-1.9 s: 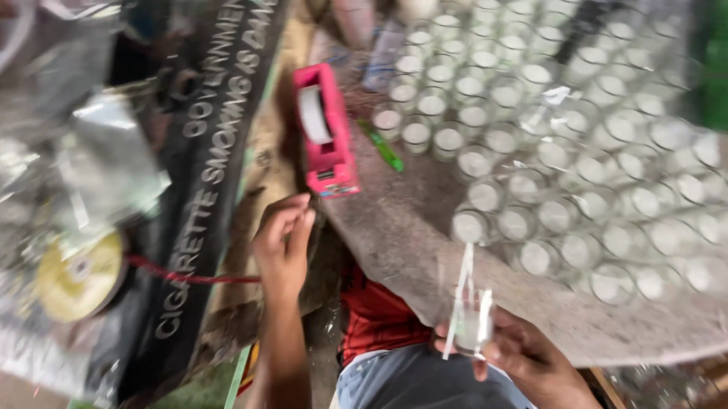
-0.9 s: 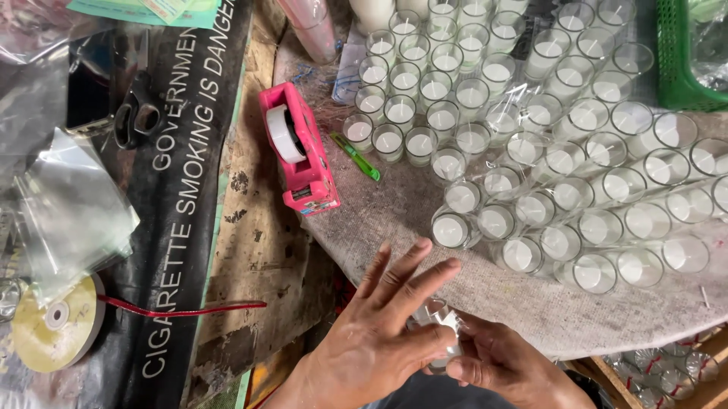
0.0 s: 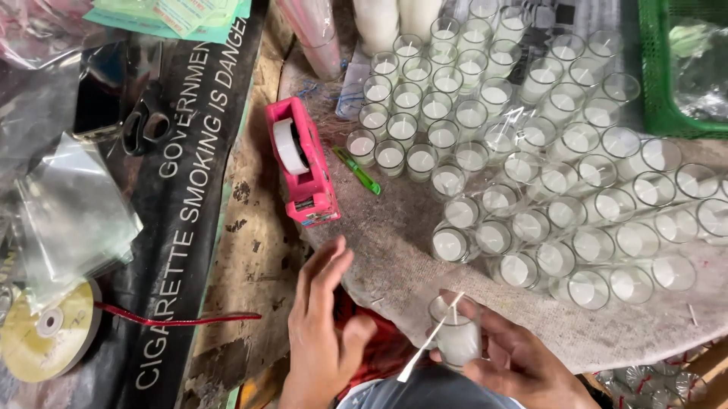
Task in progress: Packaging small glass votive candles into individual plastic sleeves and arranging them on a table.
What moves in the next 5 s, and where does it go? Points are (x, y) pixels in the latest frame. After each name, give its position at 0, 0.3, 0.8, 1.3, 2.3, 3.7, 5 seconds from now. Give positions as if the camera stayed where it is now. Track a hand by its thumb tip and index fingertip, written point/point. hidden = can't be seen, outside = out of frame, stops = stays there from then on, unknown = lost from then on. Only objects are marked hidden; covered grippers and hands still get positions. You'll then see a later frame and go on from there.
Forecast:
small glass votive candle: (457, 333) (471, 341) (489, 335) (492, 332) (487, 310) (483, 332) (476, 302)
clear plastic sleeve: (441, 329) (457, 330) (471, 325) (457, 301) (445, 269) (484, 293) (479, 263)
left hand: (374, 325)/(359, 256) (393, 319)/(437, 323) (418, 305)/(444, 303) (368, 278)/(408, 261) (396, 263)/(394, 270) (459, 304)/(445, 304) (466, 319)/(451, 316)
right hand: (469, 371)/(451, 300) (482, 376)/(450, 301) (492, 370)/(465, 304) (499, 358)/(461, 296) (526, 304)/(462, 281) (479, 341)/(461, 296) (480, 330)/(481, 271)

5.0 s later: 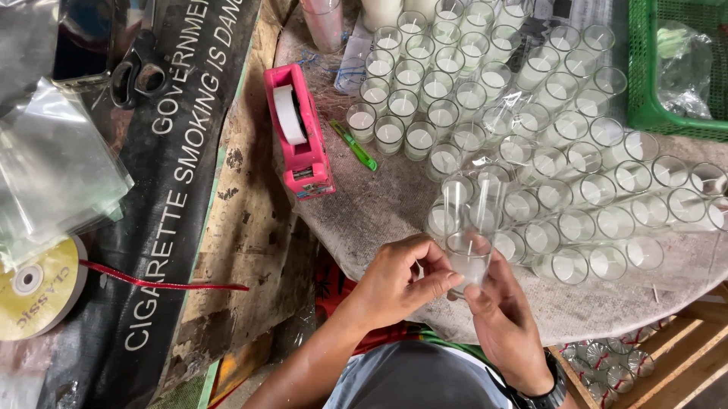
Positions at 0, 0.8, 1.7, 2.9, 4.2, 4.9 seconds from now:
small glass votive candle: (468, 264) (481, 280) (485, 267) (481, 283) (486, 309) (474, 301)
clear plastic sleeve: (472, 227) (481, 245) (486, 228) (478, 244) (471, 271) (469, 291)
left hand: (460, 277)/(444, 276) (281, 172)/(273, 176) (298, 196)/(298, 196) (475, 296)/(438, 286) (477, 340)/(464, 293) (504, 334)/(489, 268)
right hand: (471, 289)/(472, 238) (485, 309)/(478, 255) (492, 292)/(476, 246) (486, 305)/(480, 254) (525, 316)/(483, 272) (482, 319)/(474, 274)

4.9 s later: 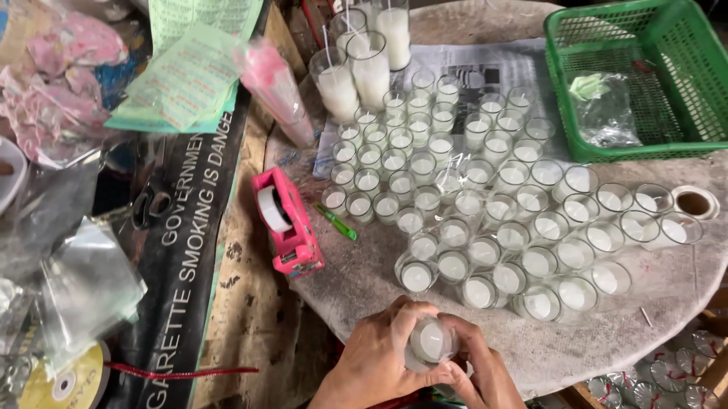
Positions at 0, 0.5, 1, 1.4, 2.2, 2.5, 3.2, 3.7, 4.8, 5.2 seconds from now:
small glass votive candle: (431, 343) (353, 218) (379, 239) (462, 115) (450, 133) (447, 138) hidden hidden hidden hidden
clear plastic sleeve: (425, 335) (355, 216) (379, 236) (464, 110) (451, 123) (448, 127) hidden hidden hidden hidden
small glass votive candle: hidden hidden hidden hidden hidden hidden (426, 355) (435, 324) (429, 338) (450, 339)
clear plastic sleeve: hidden hidden hidden hidden hidden hidden hidden (70, 278) (15, 272) (273, 308)
left hand: (454, 370)/(432, 310) (368, 238)/(347, 198) (391, 251)/(376, 219) (466, 137)/(465, 94) (442, 136)/(437, 141) (442, 126)/(441, 134) (430, 371)/(422, 365) (128, 277)/(109, 285) outside (242, 273)/(254, 277)
right hand: (444, 360)/(438, 319) (460, 361)/(460, 327) (454, 359)/(449, 335) (454, 357)/(449, 339) (454, 348)/(453, 343) (464, 347)/(453, 343) unknown

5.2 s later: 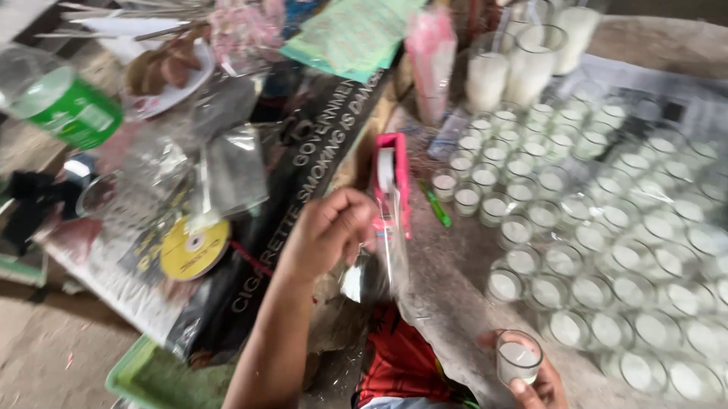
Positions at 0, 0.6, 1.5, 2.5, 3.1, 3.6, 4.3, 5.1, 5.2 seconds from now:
small glass votive candle: (519, 359) (533, 379) (552, 364) (543, 348) (541, 348) (545, 347) (534, 349) (543, 379) (545, 376)
clear plastic sleeve: (378, 252) (459, 295) hidden (543, 358) (504, 330) (505, 330) (510, 325) (541, 356) (542, 353)
left hand: (365, 211)/(371, 220) (443, 265)/(438, 269) (310, 222)/(285, 187) (546, 404)/(537, 407) (457, 303)/(446, 310) (447, 304)/(436, 313) (439, 310)/(439, 314) (381, 204)/(373, 214) (380, 202)/(373, 205)
right hand: (514, 382)/(503, 337) (533, 406)/(510, 355) (518, 362)/(518, 353) (574, 389)/(544, 338) (604, 379)/(540, 322) (569, 378)/(544, 322) (557, 376)/(535, 325) (558, 403)/(545, 343) (559, 404)/(546, 344)

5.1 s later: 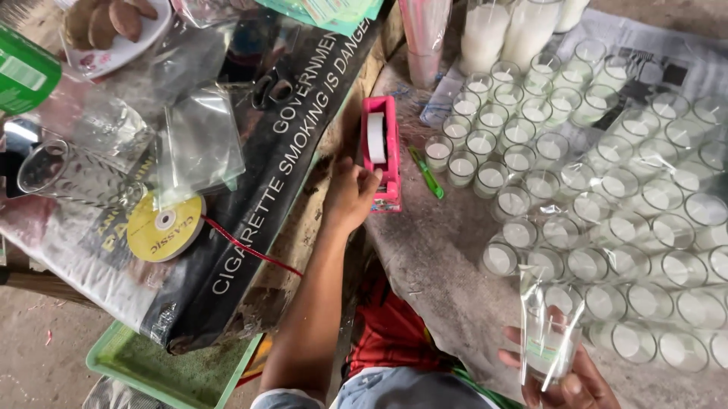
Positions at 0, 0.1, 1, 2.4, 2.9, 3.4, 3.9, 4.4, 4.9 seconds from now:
small glass votive candle: (551, 350) (552, 347) (515, 331) (520, 339) (545, 342) (569, 345) (594, 349) (584, 354) (586, 362)
clear plastic sleeve: (548, 327) (549, 324) (514, 314) (521, 326) (508, 299) (498, 281) (556, 297) (554, 312) (584, 325)
left hand: (379, 172)/(369, 183) (377, 171)/(369, 174) (371, 238)/(370, 240) (550, 387)/(561, 335) (439, 296)/(452, 238) (445, 271)/(448, 271) (505, 232)/(502, 249) (526, 253)/(509, 265) (536, 285)/(518, 288)
right hand: (568, 375)/(550, 314) (569, 375)/(551, 314) (535, 347)/(518, 298) (520, 368)/(532, 300) unknown

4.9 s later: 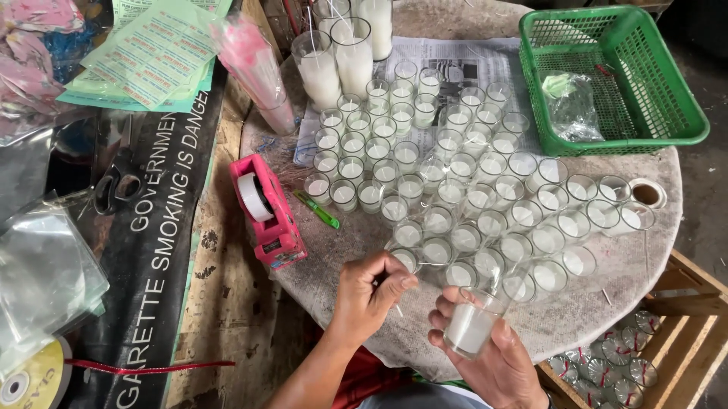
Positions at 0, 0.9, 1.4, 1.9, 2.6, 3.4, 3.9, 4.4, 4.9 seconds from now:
small glass votive candle: (473, 323) (463, 324) (453, 324) (447, 310) (442, 308) (466, 308) (464, 303) (441, 307) (453, 315)
clear plastic sleeve: (461, 293) (460, 296) (454, 290) (440, 281) (432, 278) (465, 273) (463, 269) (433, 276) (443, 283)
left hand: (416, 277)/(407, 285) (424, 328)/(409, 325) (432, 321)/(414, 319) (438, 317)/(418, 313) (433, 320)/(413, 320) (258, 223)/(254, 225) (272, 258)/(272, 258) (302, 294)/(310, 298) (441, 325)/(418, 323)
right hand: (504, 324)/(445, 294) (476, 335)/(443, 300) (479, 320)/(442, 300) (454, 324)/(441, 285) (444, 322)/(432, 289) (469, 329)/(453, 289) (468, 321)/(450, 284) (446, 318)/(426, 292) (458, 331)/(441, 292)

